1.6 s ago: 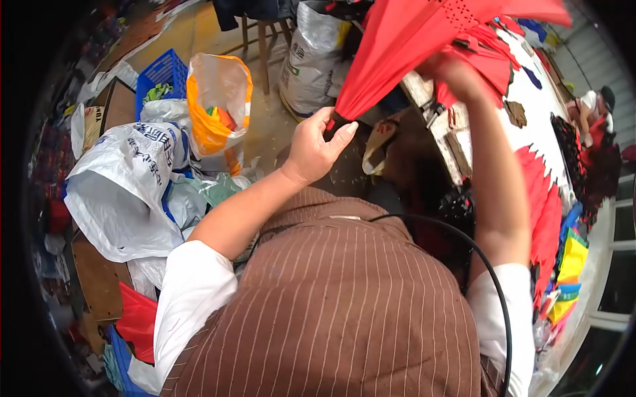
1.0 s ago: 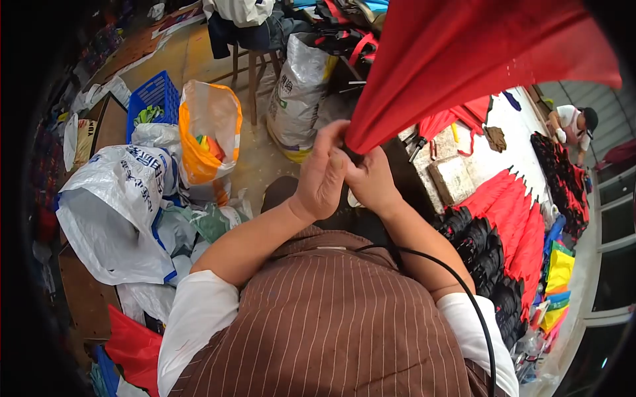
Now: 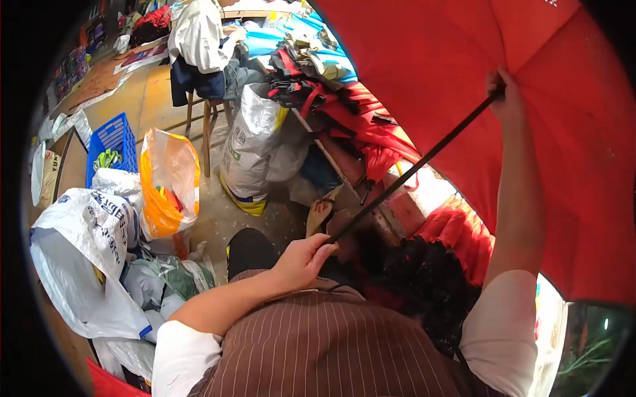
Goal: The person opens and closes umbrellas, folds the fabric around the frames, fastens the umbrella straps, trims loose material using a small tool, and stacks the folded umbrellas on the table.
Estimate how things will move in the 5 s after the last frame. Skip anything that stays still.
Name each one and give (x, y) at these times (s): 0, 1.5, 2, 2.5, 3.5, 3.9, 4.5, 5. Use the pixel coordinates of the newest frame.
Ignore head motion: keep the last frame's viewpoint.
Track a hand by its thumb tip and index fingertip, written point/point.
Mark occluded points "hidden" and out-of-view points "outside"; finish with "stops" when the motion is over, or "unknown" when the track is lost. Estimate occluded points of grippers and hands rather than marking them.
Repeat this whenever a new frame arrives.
red and black umbrella: (502, 89) (506, 130) (232, 196) (232, 73) (272, 230) (287, 226) (281, 261) (258, 242)
left hand: (334, 247)/(334, 244) (312, 221)/(319, 230) (270, 201)/(282, 201) (231, 186)/(229, 192) (202, 278)/(203, 262) (190, 257)/(182, 255) (186, 277)/(178, 277) (138, 240)/(130, 243)
right hand: (498, 66)/(495, 72) (443, 82)/(429, 89) (313, 262)/(322, 250) (296, 231)/(299, 211) (370, 193)/(366, 177) (365, 193)/(362, 190) (368, 207)/(373, 212) (349, 226)/(346, 222)

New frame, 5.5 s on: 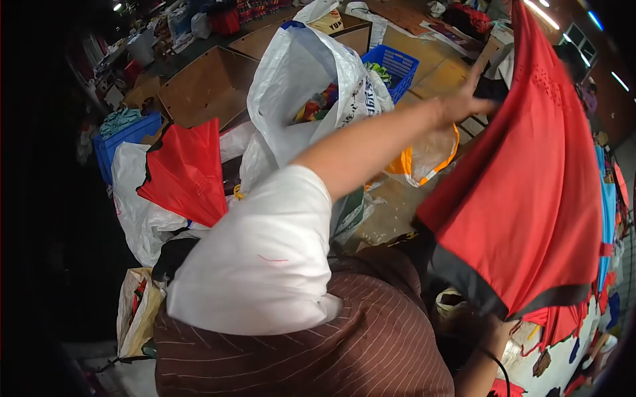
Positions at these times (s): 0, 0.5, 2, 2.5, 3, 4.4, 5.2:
red and black umbrella: (522, 189) (523, 179) (440, 174) (447, 176) (455, 175) (512, 243) (501, 244)
left hand: (501, 95)/(500, 75) (512, 137)/(518, 139) (436, 137)/(447, 147) (442, 143)/(456, 153) (439, 147)/(454, 153) (525, 229)/(538, 224) (511, 264)/(525, 257)
right hand: (460, 280)/(471, 270) (478, 259)/(497, 242) (471, 280)/(469, 270) (464, 281)/(462, 273) (460, 286)/(457, 280) (467, 308)/(479, 294) (450, 334)/(445, 321)

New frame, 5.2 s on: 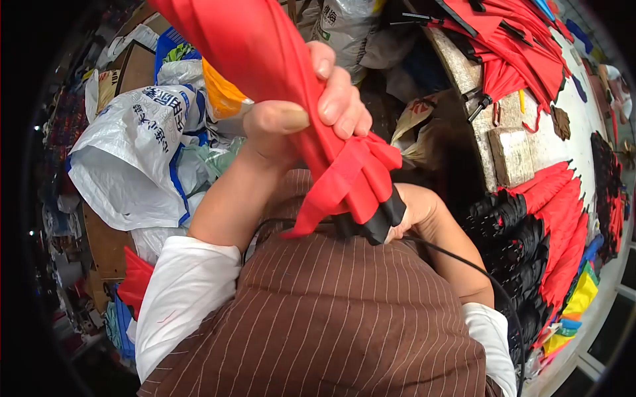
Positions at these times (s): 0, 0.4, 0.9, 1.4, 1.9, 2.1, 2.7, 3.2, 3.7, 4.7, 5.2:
red and black umbrella: (288, 89) (274, 43) (348, 112) (348, 101) (347, 98) (367, 117) (354, 96) (353, 129) (351, 125) (327, 58) (330, 60)
cleaver with dark handle: (473, 92) (473, 92) (473, 92) (473, 92) (473, 92) (473, 92) (473, 92) (479, 88) (478, 80) (490, 15) (384, 39)
left hand: (291, 116)/(319, 65) (335, 68)/(333, 44) (328, 65)/(350, 66) (352, 79)/(359, 79) (329, 60)/(351, 67) (350, 80)/(374, 90) (374, 94)/(368, 77) (364, 123)/(360, 119) (366, 121)/(363, 116) (342, 57)/(332, 54) (351, 60)/(342, 55)
right hand: (381, 235)/(364, 221) (408, 123)/(400, 112) (372, 126)/(354, 130) (392, 102)/(396, 83) (338, 167)/(343, 150) (357, 136)/(356, 118) (359, 126)/(365, 104) (457, 84)/(476, 90) (455, 101)/(479, 92) (417, 81)/(433, 40) (396, 122)/(397, 87)

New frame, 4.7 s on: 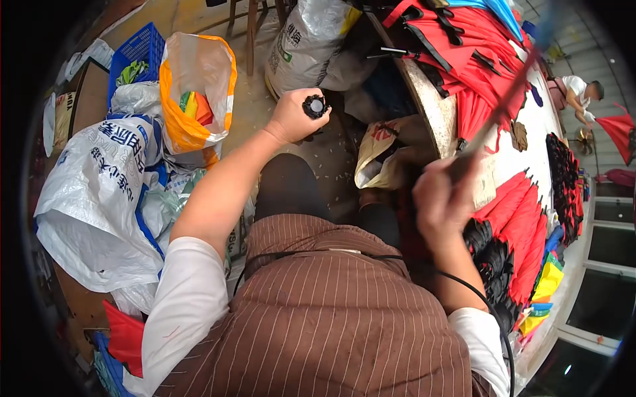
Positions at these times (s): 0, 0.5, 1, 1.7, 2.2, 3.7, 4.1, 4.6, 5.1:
red and black umbrella: (314, 109) (306, 112) (271, 127) (307, 196) (443, 165) (546, 324) (526, 310) (520, 266) (505, 243)
cleaver with dark handle: (502, 109) (380, 97) (499, 142) (493, 164) stops
left hand: (330, 109)/(319, 104) (338, 112)/(329, 106) (302, 119)/(290, 118) (413, 274)/(421, 272) (466, 352)/(488, 356) (385, 263)/(395, 254) (389, 262)/(398, 254) (389, 257)/(394, 249) (362, 238)/(361, 231)
right hand: (427, 173)/(451, 137) (389, 185)/(395, 157) (483, 147)/(498, 146) (366, 166)/(330, 170) (527, 307)/(549, 191) (569, 326)/(569, 322) (539, 324)/(549, 315) (548, 292)/(554, 278) (525, 269)/(530, 261)

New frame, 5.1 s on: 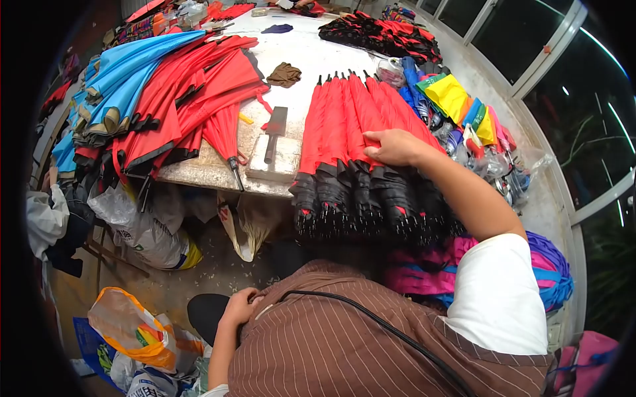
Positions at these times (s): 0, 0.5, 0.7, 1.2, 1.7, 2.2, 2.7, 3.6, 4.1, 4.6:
rolled red and black umbrella: (452, 175) (452, 175) (453, 176) (457, 170) (452, 162) (447, 159) (430, 158) hidden hidden hidden
left hand: (261, 298)/(258, 293) (245, 284)/(249, 285) (249, 286)/(251, 287) (268, 289)/(266, 290) (264, 288)/(262, 288) (264, 288)/(262, 287) (260, 290)/(257, 290) (243, 275)/(247, 275) (211, 276)/(219, 276) unknown
right hand: (367, 149)/(370, 133) (461, 144)/(462, 151) (456, 168)/(456, 170) (453, 162)/(446, 167) (449, 158)/(443, 160) (454, 155)/(447, 148) (426, 161)/(419, 157) (244, 171)/(251, 161) (212, 188)/(222, 189) (208, 170)/(212, 179)

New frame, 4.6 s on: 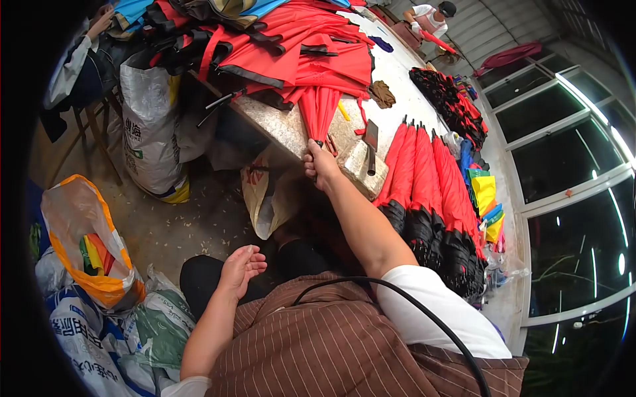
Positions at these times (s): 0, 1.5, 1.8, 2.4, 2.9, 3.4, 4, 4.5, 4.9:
red and black umbrella: (319, 102) (430, 66) (358, 79) (490, 10) (528, 33) outside (571, 140) (456, 161) (92, 257)
right hand: (308, 140)/(308, 151) (430, 192)/(419, 218) (330, 269)/(319, 258) (436, 167)/(410, 176) (546, 32)/(541, 37) (600, 80)/(579, 94) (592, 72)/(593, 77) unknown

